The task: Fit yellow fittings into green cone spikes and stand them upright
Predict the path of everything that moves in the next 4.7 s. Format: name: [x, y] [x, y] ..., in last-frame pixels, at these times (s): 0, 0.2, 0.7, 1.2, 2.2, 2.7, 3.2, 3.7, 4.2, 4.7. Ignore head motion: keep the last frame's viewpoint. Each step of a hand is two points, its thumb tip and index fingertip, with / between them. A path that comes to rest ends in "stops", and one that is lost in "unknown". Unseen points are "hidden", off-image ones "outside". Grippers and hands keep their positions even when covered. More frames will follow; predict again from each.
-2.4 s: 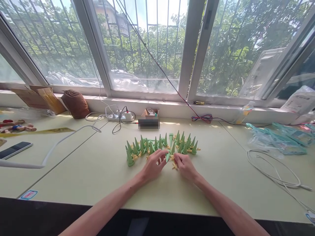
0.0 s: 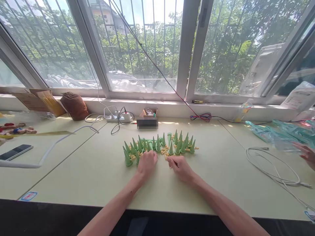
green cone spike: [150, 147] [150, 144] [166, 141] [171, 153] [161, 151] [163, 155] stops
left hand: [154, 152]/[154, 160] [154, 151]/[154, 158] [163, 157]/[160, 165] [166, 163]/[168, 162] [163, 152]/[160, 145] [165, 154]/[163, 149] [166, 155]/[164, 151] [165, 154]/[164, 151] [166, 155]/[163, 149] [167, 157]/[165, 150]
right hand: [169, 157]/[172, 169] [169, 157]/[172, 169] [170, 156]/[169, 161] [170, 158]/[175, 163] [173, 158]/[173, 161] [170, 161]/[168, 159] [169, 162]/[169, 163] [169, 160]/[170, 165] [172, 156]/[169, 157] [171, 156]/[169, 158]

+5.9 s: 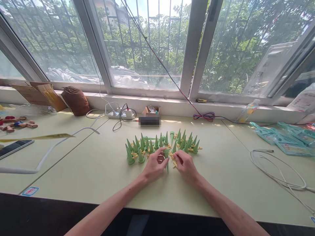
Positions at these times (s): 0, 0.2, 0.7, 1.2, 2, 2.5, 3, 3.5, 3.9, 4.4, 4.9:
right hand: [175, 155]/[174, 161] [175, 155]/[176, 163] [173, 156]/[172, 158] [172, 157]/[172, 158] [173, 155]/[175, 162] [172, 157]/[169, 155] [173, 156]/[170, 159] [173, 156]/[174, 164] [174, 155]/[175, 164] [173, 157]/[170, 154] [172, 159]/[170, 159]

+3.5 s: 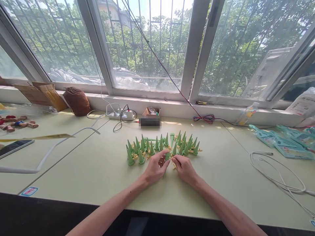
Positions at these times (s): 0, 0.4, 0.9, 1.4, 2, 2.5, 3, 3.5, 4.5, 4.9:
left hand: [170, 161]/[170, 153] [170, 160]/[171, 153] [170, 157]/[168, 151] [170, 157]/[170, 153] [173, 164]/[173, 155] [172, 165]/[174, 157] [173, 160]/[172, 154] [170, 155]/[170, 154] [171, 158]/[170, 154] [169, 154]/[167, 154]
right hand: [173, 158]/[173, 165] [174, 157]/[175, 166] [173, 159]/[170, 156] [172, 161]/[170, 161] [173, 158]/[177, 167] [175, 156]/[179, 167] [174, 156]/[173, 159] [173, 159]/[171, 162] [173, 157]/[175, 166] [171, 160]/[170, 158]

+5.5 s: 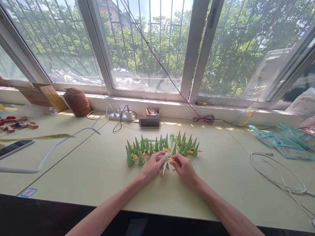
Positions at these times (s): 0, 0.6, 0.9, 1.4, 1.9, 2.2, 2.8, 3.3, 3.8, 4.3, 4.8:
left hand: [170, 155]/[170, 156] [172, 159]/[171, 156] [173, 161]/[171, 156] [172, 165]/[173, 159] [173, 165]/[173, 159] [171, 157]/[169, 154] [171, 162]/[170, 156] [171, 159]/[170, 154] [169, 156]/[169, 153] [172, 163]/[172, 157] [169, 156]/[169, 155]
right hand: [171, 161]/[172, 163] [172, 159]/[176, 166] [173, 159]/[178, 166] [175, 156]/[180, 166] [175, 155]/[181, 165] [172, 158]/[171, 158] [173, 159]/[177, 167] [173, 158]/[173, 164] [173, 159]/[172, 159] [175, 156]/[181, 165] [172, 158]/[171, 156]

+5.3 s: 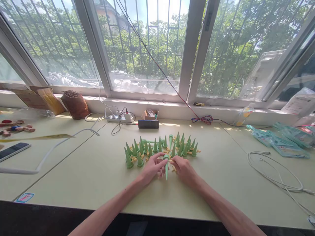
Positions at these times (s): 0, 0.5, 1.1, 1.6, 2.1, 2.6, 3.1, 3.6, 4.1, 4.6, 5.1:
right hand: [172, 161]/[171, 166] [173, 159]/[175, 168] [171, 159]/[171, 162] [171, 159]/[174, 166] [170, 162]/[175, 168] [170, 164]/[176, 170] [171, 165]/[177, 170] [169, 164]/[174, 171] [170, 162]/[174, 170] [170, 164]/[177, 171] [169, 164]/[173, 171]

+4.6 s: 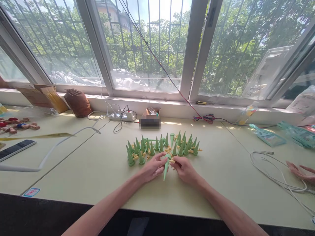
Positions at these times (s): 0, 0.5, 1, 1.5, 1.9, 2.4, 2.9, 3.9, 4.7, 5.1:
right hand: [171, 163]/[178, 169] [170, 162]/[175, 169] [170, 161]/[175, 169] [171, 163]/[175, 169] [170, 162]/[174, 169] [170, 160]/[174, 169] [170, 160]/[172, 169] [175, 157]/[176, 162] [176, 159]/[174, 164] [176, 160]/[171, 161]

